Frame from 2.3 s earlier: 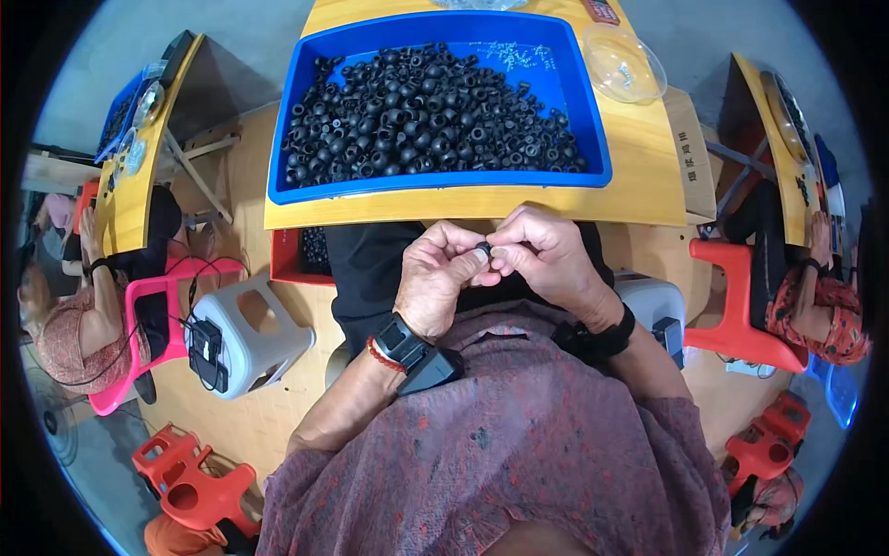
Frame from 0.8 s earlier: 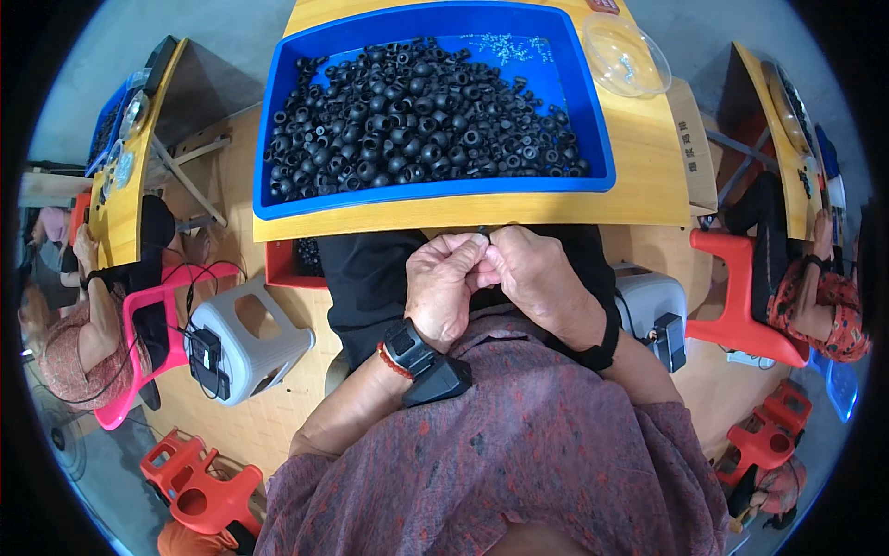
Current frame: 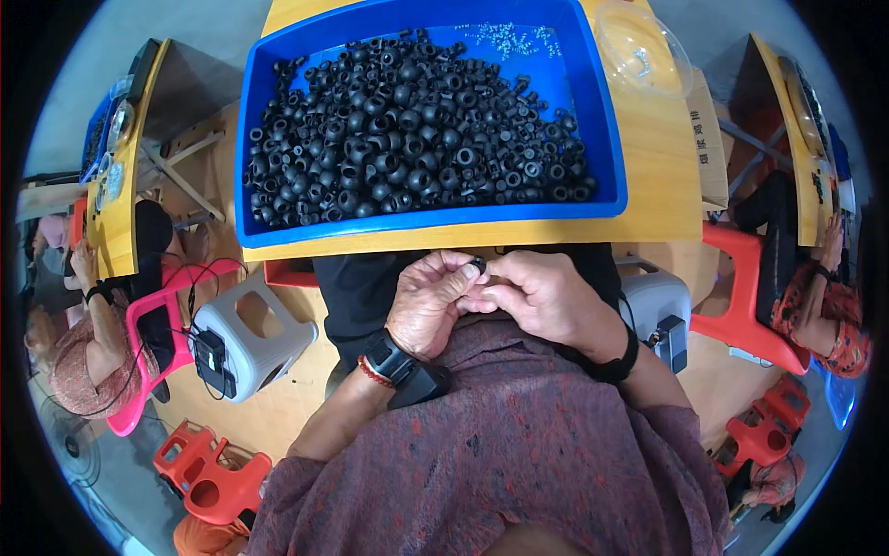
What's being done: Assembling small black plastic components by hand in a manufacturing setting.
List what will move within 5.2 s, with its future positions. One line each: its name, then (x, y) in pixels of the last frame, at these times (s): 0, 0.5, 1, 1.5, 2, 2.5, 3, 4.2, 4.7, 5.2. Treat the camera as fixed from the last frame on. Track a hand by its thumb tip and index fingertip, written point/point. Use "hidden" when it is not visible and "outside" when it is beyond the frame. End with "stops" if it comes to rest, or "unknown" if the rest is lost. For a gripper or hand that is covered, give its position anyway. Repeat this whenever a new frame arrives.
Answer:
round black plastic shell: (478, 264) (486, 277) (479, 277) (287, 271) hidden hidden hidden hidden hidden hidden
round black plastic shell: hidden hidden hidden hidden hidden (571, 147) (520, 238) (476, 260) (469, 254) (466, 250)
left hand: (466, 267)/(474, 263) (485, 278)/(486, 273) (480, 280)/(480, 279) (270, 284)/(279, 276) (260, 257)/(267, 254) (257, 278)/(256, 274) (460, 257)/(484, 237) (469, 260)/(471, 247) (463, 255)/(464, 242) (455, 252)/(459, 239)
right hand: (492, 290)/(494, 281) (503, 274)/(496, 269) (496, 274)/(493, 271) (623, 107)/(615, 90) (587, 121)/(572, 115) (587, 160)/(581, 137) (533, 248)/(530, 228) (571, 43)/(572, 50) (557, 50)/(565, 53) (539, 109)/(548, 102)

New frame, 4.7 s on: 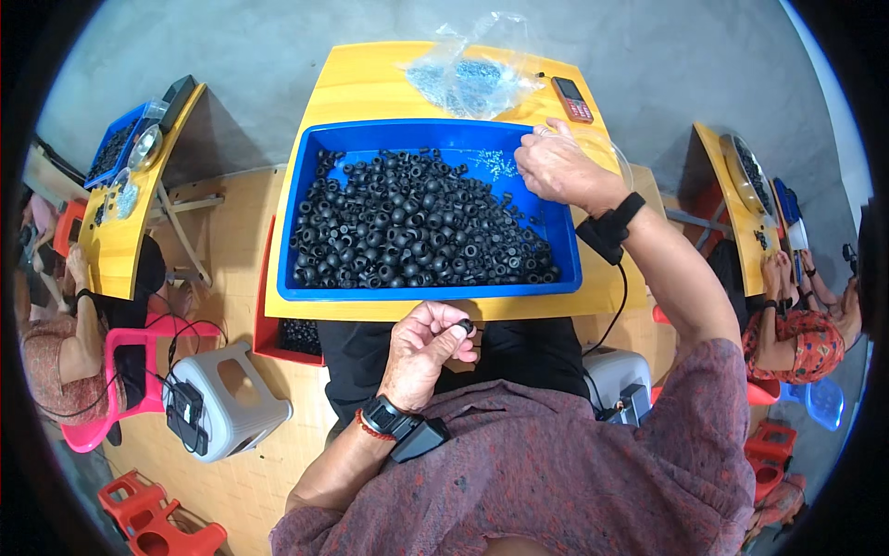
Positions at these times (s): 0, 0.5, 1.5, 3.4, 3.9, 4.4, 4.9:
right hand: (532, 172)/(537, 174) (523, 218)/(528, 214) (543, 164)/(536, 159) (496, 324)/(484, 316) (542, 226)/(538, 220) (545, 217)/(546, 221) (500, 309)/(492, 302)

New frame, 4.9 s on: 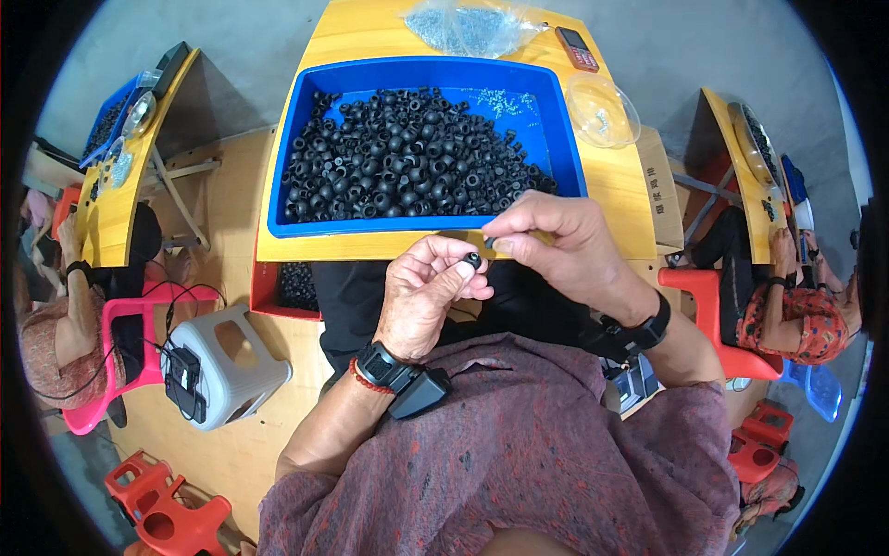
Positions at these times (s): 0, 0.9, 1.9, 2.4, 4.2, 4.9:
round black plastic shell: (472, 260) (472, 261) (477, 264) (479, 266) (485, 279) (484, 275)
small black plastic plug: (490, 242) (479, 253) (483, 259) hidden hidden hidden
left hand: (466, 262)/(470, 250) (469, 265)/(471, 253) (467, 265)/(475, 255) (467, 266)/(475, 258) (472, 275)/(481, 263) (475, 275)/(485, 267)
right hand: (504, 241)/(496, 233) (491, 249)/(489, 247) (495, 253)/(490, 249) (500, 253)/(490, 250) (493, 270)/(485, 267) (488, 297)/(474, 263)

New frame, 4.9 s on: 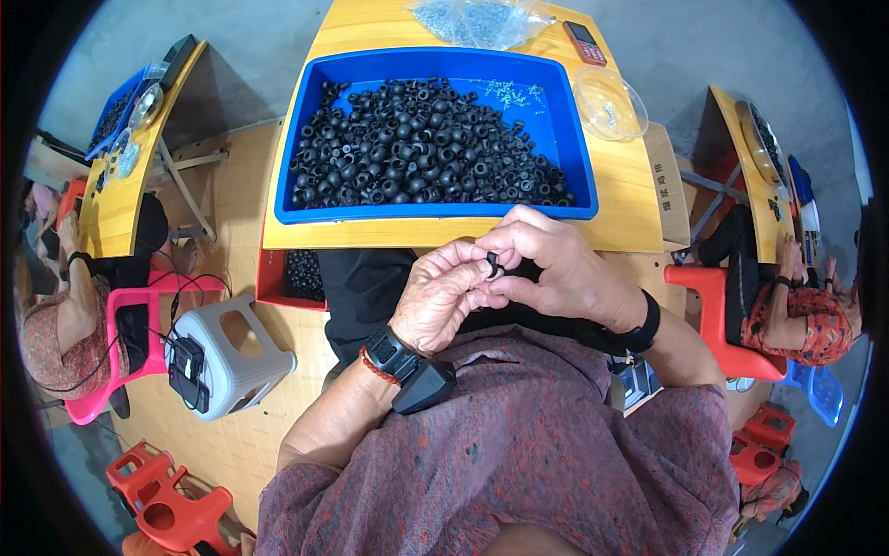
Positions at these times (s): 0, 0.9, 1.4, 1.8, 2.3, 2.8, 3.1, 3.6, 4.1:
round black plastic shell: (492, 263) (485, 260) (489, 265) (268, 228) hidden hidden hidden hidden hidden
round black plastic shell: hidden hidden hidden hidden (551, 157) (493, 241) (478, 254) (469, 251) (464, 242)
left hand: (483, 263)/(493, 256) (480, 259)/(492, 265) (481, 264)/(488, 272) (254, 229)/(279, 233) (246, 258)/(253, 256) (476, 248)/(476, 234) (471, 253)/(472, 246) (458, 249)/(469, 238) (452, 245)/(465, 229)
right hand: (495, 284)/(482, 249) (489, 291)/(499, 265) (488, 289)/(495, 261) (575, 145)/(571, 137) (550, 165)/(548, 158) (507, 249)/(507, 225) (523, 198)/(520, 187) (543, 110)/(550, 118) (521, 208)/(533, 200)

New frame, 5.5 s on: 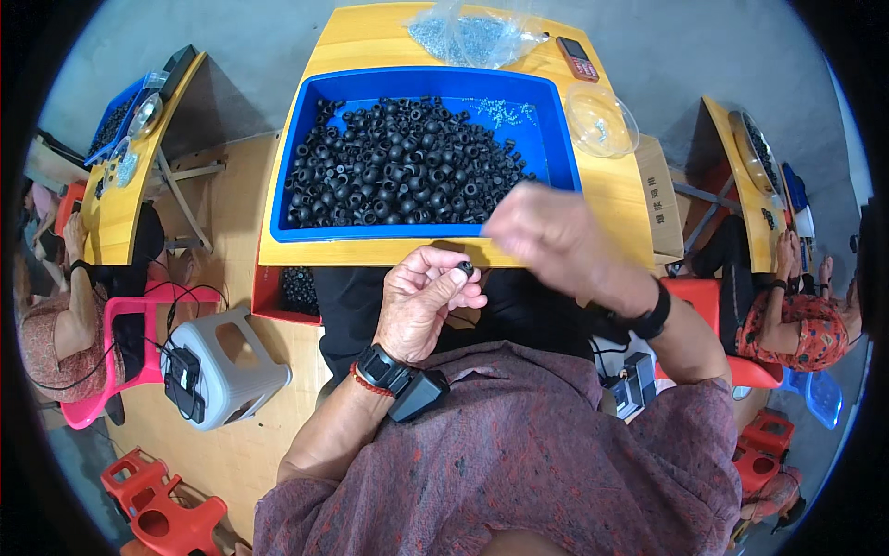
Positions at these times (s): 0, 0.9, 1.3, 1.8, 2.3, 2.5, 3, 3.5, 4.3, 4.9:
round black plastic shell: (465, 268) (459, 261) (466, 268) (466, 267) (468, 269) (469, 269) (470, 271) (471, 284) stops
small black plastic plug: hidden (524, 198) (482, 252) (475, 262) (475, 265) (475, 265) hidden hidden hidden hidden
left hand: (456, 269)/(462, 260) (446, 264)/(456, 254) (454, 268)/(463, 258) (454, 268)/(463, 258) (459, 270)/(466, 259) (459, 271)/(466, 260) (461, 273)/(466, 264) (467, 280)/(468, 275) (470, 283)/(476, 280) (464, 280)/(469, 275)
right hand: (506, 236)/(500, 232) (529, 201)/(534, 191) (493, 256)/(482, 243) (488, 259)/(481, 254) (489, 261)/(480, 255) (487, 259)/(478, 254) (485, 261)/(474, 258) (485, 278)/(477, 272) (492, 279)/(480, 275) (487, 278)/(476, 265)

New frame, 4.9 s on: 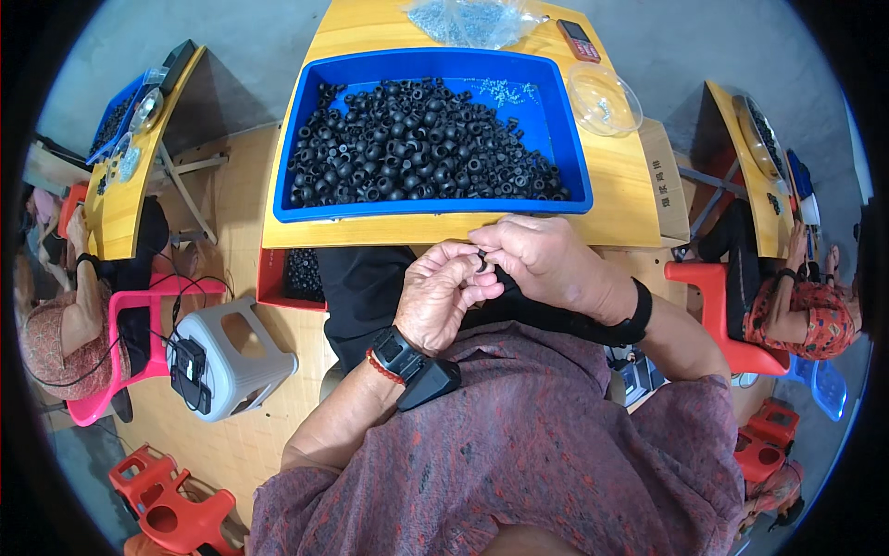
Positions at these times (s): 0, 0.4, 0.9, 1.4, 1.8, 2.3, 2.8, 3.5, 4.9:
round black plastic shell: (482, 260) (481, 264) (478, 257) (477, 253) (478, 251) (463, 255) (470, 252) (459, 251) hidden
left hand: (469, 258)/(474, 253) (469, 258)/(474, 254) (466, 258)/(471, 254) (465, 253)/(470, 252) (465, 254)/(475, 256) (461, 255)/(462, 260) (463, 254)/(466, 261) (453, 253)/(456, 259) (248, 259)/(237, 261)
right hand: (493, 254)/(481, 241) (491, 273)/(475, 250) (496, 261)/(486, 240) (479, 273)/(494, 259) (483, 266)/(503, 257) (471, 272)/(481, 264) (477, 271)/(482, 255) (467, 271)/(474, 259) (563, 183)/(554, 165)

